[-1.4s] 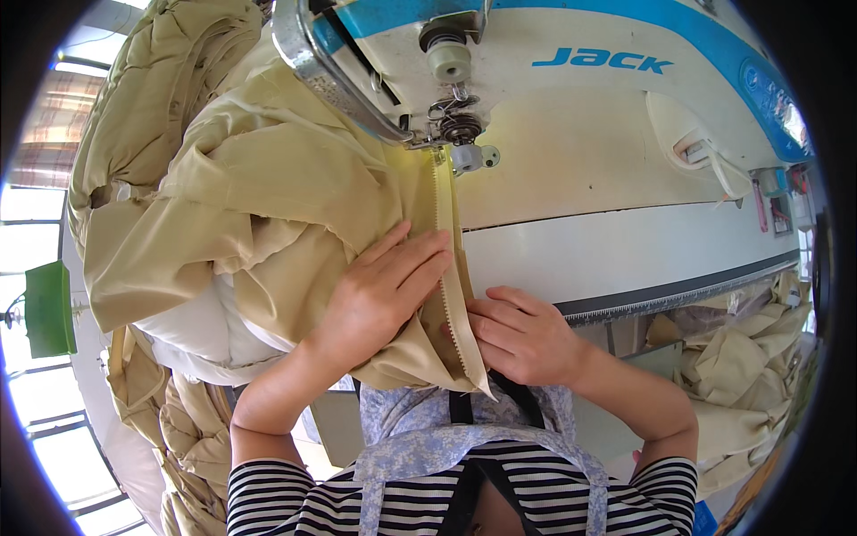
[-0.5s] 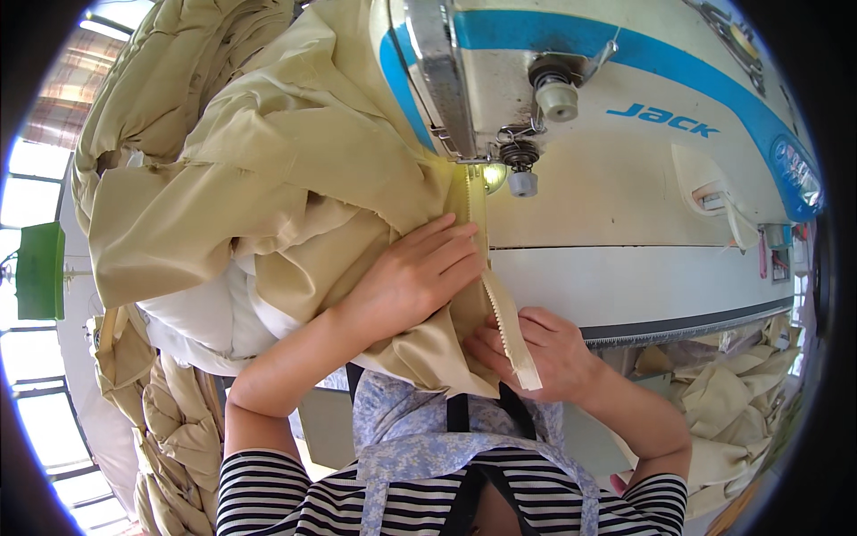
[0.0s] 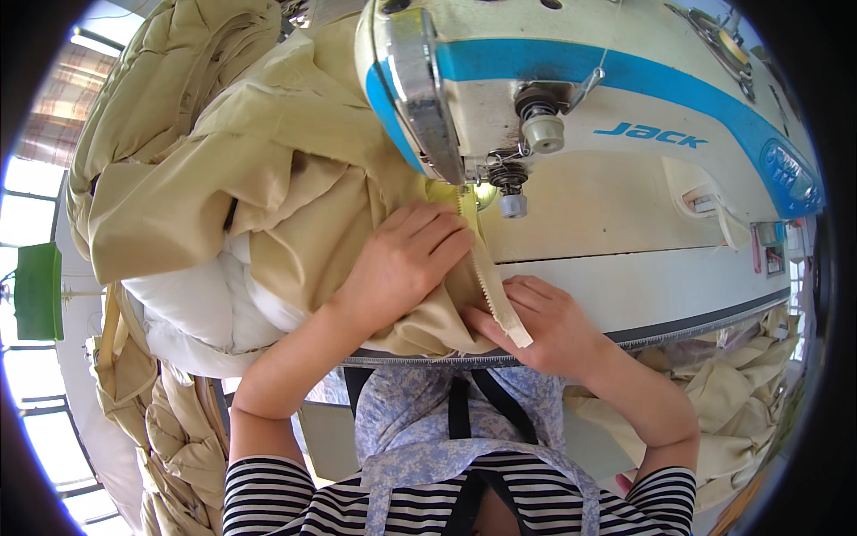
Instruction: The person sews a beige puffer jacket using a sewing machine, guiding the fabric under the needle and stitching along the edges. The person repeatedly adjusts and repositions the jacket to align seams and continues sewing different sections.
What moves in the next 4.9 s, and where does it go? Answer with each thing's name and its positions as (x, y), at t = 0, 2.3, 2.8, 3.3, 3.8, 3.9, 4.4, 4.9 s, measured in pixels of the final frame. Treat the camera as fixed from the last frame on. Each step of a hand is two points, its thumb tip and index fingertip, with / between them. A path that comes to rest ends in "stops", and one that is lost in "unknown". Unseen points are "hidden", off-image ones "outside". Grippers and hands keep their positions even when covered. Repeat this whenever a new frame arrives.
beige puffer jacket with white padding: (288, 201) (280, 240) (277, 233) (282, 230) (272, 224) (268, 218) (273, 227) (272, 230)
left hand: (447, 257)/(462, 235) (449, 302)/(468, 273) (453, 281)/(465, 264) (450, 271)/(469, 244) (449, 254)/(465, 234) (447, 240)/(466, 218) (447, 296)/(463, 266) (450, 288)/(467, 251)
right hand: (491, 331)/(472, 310) (504, 369)/(490, 360) (501, 339)/(485, 316) (495, 342)/(473, 318) (497, 333)/(476, 309) (496, 322)/(477, 299) (502, 274)/(501, 230) (491, 272)/(492, 264)

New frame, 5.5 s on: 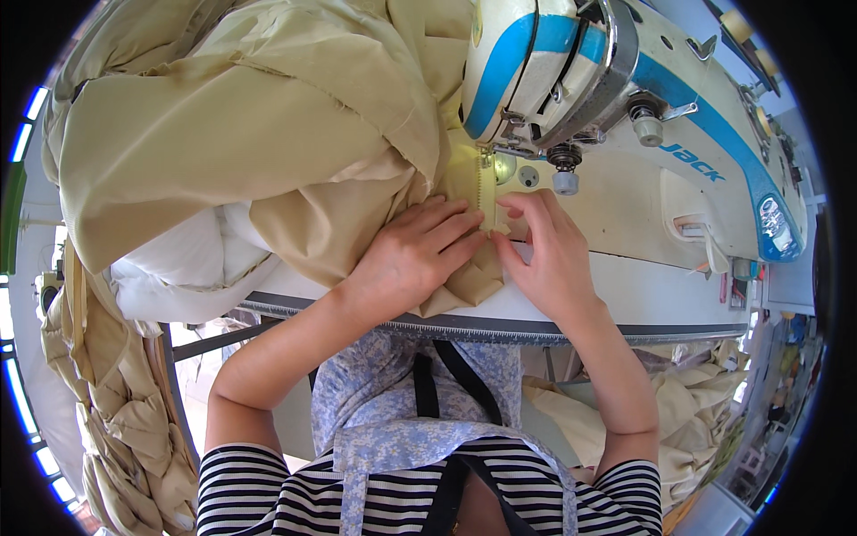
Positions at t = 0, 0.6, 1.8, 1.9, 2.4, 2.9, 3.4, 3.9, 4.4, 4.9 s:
beige puffer jacket with white padding: (274, 161) (276, 160) (288, 124) (287, 121) (279, 113) (267, 124) (245, 139) (193, 131) (72, 316) (222, 238)
left hand: (452, 260)/(478, 233) (452, 256)/(477, 229) (448, 212)/(479, 190) (449, 206)/(479, 186) (445, 190)/(474, 171) (440, 179)/(472, 167) (458, 213)/(472, 157) (186, 215)/(185, 199) unknown
right hand: (498, 232)/(509, 226) (494, 223)/(503, 220) (507, 204)/(499, 193) (506, 199)/(498, 188) (519, 190)/(497, 171) (528, 189)/(500, 163) (546, 184)/(521, 162) (445, 224)/(428, 158) (301, 397)/(274, 347) (310, 168)/(342, 111)

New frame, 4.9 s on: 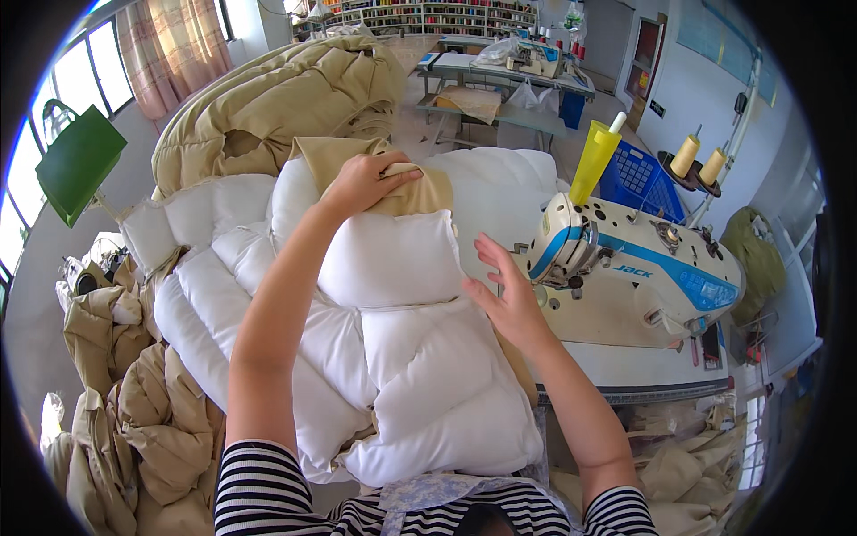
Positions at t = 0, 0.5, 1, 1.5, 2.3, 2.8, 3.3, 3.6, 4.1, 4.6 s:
beige puffer jacket with white padding: (355, 315) (340, 314) (345, 327) (296, 321) (280, 323) (382, 345) (388, 356) (392, 355) (395, 350) (397, 339)
left hand: (411, 178)/(401, 168) (423, 248)/(429, 231) (379, 222)/(377, 211) (172, 70)/(176, 62) (185, 81)/(190, 78) (506, 263)/(500, 255) (533, 352)/(524, 345) (527, 340)/(517, 334) (518, 346)/(523, 335) (516, 338)/(528, 323)
right hand: (467, 278)/(475, 255) (438, 251)/(438, 251) (439, 297)/(448, 291) (388, 382)/(395, 376) (384, 439)/(404, 432) (508, 453)/(520, 446) (499, 441)/(485, 458) (541, 353)/(546, 350) (525, 330)/(530, 331) (529, 313)/(537, 317)

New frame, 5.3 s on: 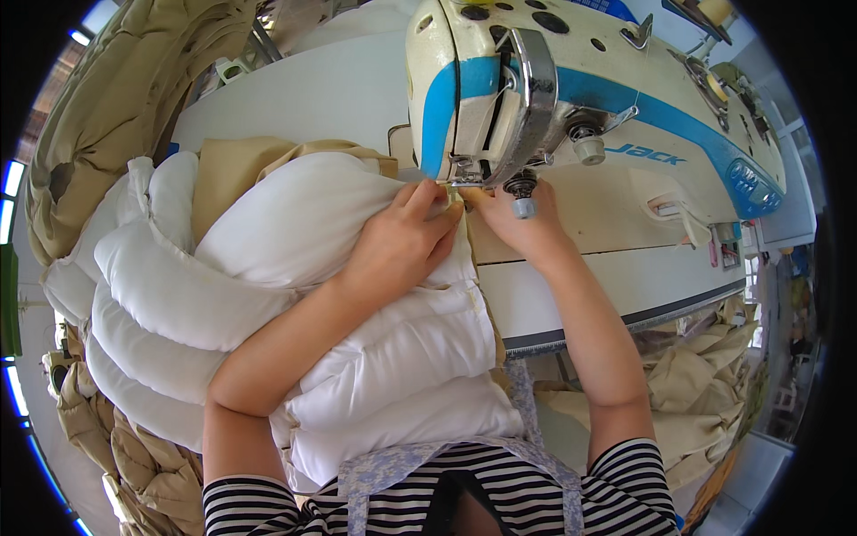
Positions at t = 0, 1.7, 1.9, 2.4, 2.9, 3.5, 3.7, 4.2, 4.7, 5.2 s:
beige puffer jacket with white padding: (288, 295) (257, 318) (257, 321) (262, 312) (269, 292) (277, 282) (273, 280) (275, 270) stops
left hand: (448, 228)/(461, 208) (42, 194)/(30, 184) (408, 327)/(376, 291) (398, 286)/(392, 278) (428, 263)/(429, 252) (427, 284)/(453, 271) (427, 290)/(450, 277) (436, 289)/(462, 262) (425, 288)/(446, 265) (438, 283)/(451, 271)
right hand: (466, 190)/(480, 195) (397, 423)/(411, 417) (392, 443)/(422, 440) (450, 367)/(450, 348) (452, 342)/(439, 307) (444, 333)/(438, 318) (449, 337)/(443, 319) (455, 336)/(448, 315) (456, 323)/(447, 298) (458, 334)/(449, 309)

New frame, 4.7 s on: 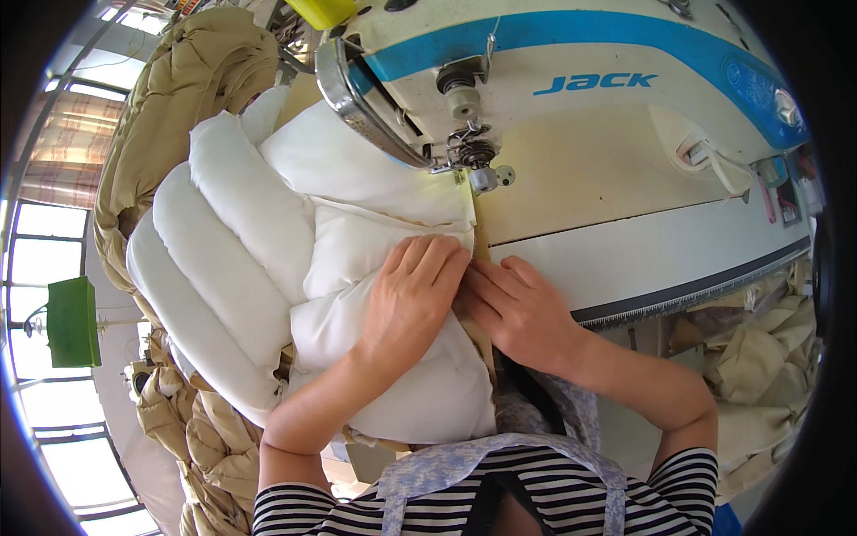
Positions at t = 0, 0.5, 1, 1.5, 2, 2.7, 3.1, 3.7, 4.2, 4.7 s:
beige puffer jacket with white padding: (308, 268) (310, 269) (304, 259) (306, 263) (307, 263) (298, 259) (306, 278) (310, 280) (303, 265) (293, 247)
left hand: (449, 274)/(464, 250) (462, 268)/(470, 255) (453, 230)/(462, 220) (455, 294)/(448, 282) (460, 278)/(472, 264) (462, 246)/(460, 236) (408, 320)/(403, 306) (467, 320)/(480, 307) (469, 295)/(477, 284) (451, 215)/(460, 201)
right hand: (483, 306)/(472, 282) (487, 317)/(476, 293) (482, 286)/(471, 263) (493, 351)/(484, 337) (494, 380)/(487, 374) (486, 379)/(484, 370) (480, 409)/(469, 401) (494, 450)/(471, 442) (493, 431)/(468, 426) (478, 360)/(454, 352)

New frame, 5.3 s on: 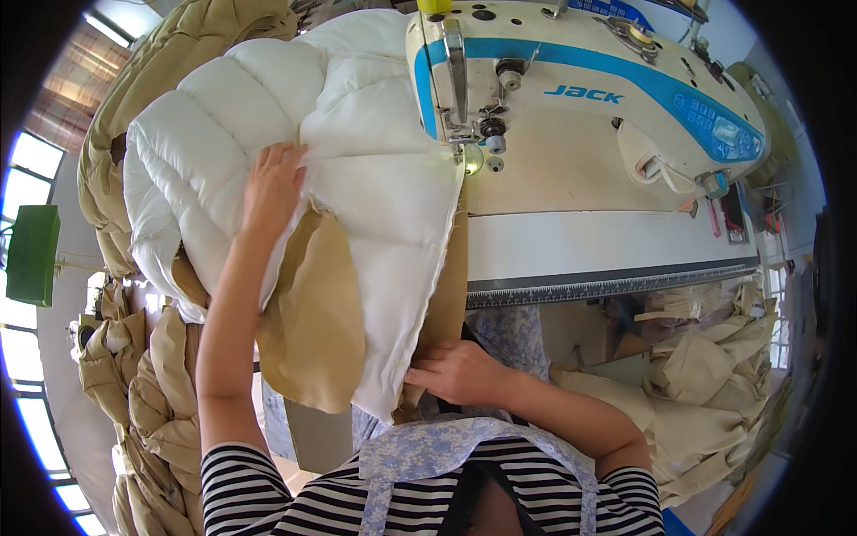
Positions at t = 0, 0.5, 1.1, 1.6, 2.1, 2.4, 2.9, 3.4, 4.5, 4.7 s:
beige puffer jacket with white padding: (301, 201) (310, 206) (311, 208) (309, 191) (311, 177) (312, 186) (319, 178) (310, 182) (314, 188) (309, 176)
left hand: (312, 171)/(313, 152) (399, 256)/(401, 236) (445, 282)/(453, 271) (452, 245)/(457, 235) (456, 224)/(445, 218) (433, 282)/(425, 271) (458, 281)/(456, 267) (395, 271)/(402, 247) (449, 262)/(459, 250) (452, 233)/(462, 216)
right hand: (422, 378)/(404, 368) (436, 377)/(429, 368) (446, 394)/(440, 385) (453, 361)/(442, 352) (454, 351)/(442, 335) (435, 399)/(427, 382) (441, 394)/(440, 380) (418, 386)/(402, 367) (446, 371)/(441, 357) (444, 335)/(436, 319)

